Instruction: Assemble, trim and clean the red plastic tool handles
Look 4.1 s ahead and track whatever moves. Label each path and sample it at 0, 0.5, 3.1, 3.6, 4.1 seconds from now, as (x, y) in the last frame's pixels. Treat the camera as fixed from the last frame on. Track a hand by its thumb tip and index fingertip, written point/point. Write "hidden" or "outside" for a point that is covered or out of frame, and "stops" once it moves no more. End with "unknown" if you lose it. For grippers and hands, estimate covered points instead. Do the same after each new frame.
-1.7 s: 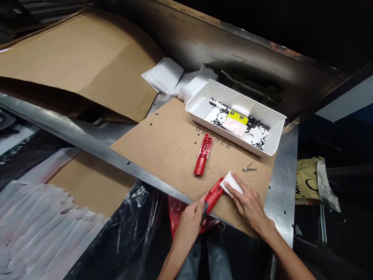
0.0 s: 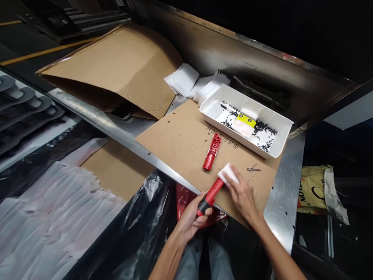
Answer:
red tool handle with black grip: (212, 194) (209, 195) hidden hidden outside

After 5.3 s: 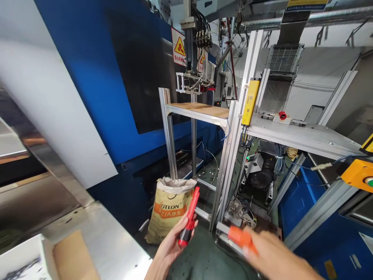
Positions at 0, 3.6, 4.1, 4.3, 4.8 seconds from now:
red tool handle with black grip: (190, 217) hidden hidden hidden outside
orange air blow gun: (242, 238) hidden hidden hidden (234, 155)
white foam sleeve: hidden hidden outside outside (125, 260)

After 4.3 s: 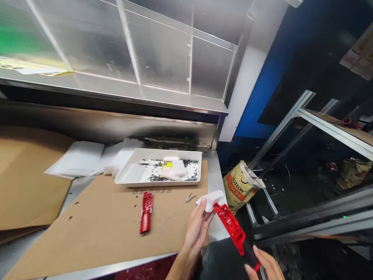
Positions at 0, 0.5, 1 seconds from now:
red tool handle with black grip: hidden (268, 257) (261, 247)
white foam sleeve: (210, 201) (258, 213) (251, 231)
left hand: (207, 199)/(211, 198) (258, 225)/(257, 218) (262, 260)/(259, 244)

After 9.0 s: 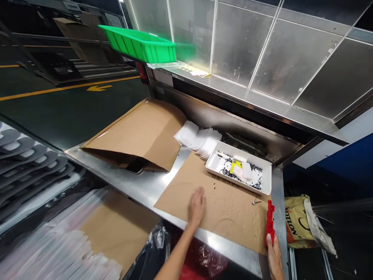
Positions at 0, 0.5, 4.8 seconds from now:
all-red plastic handle shell: (270, 222) (283, 246) hidden
left hand: (207, 198)/(205, 191) (232, 205)/(230, 194) unknown
right hand: (269, 234)/(268, 230) (286, 261)/(277, 250) unknown

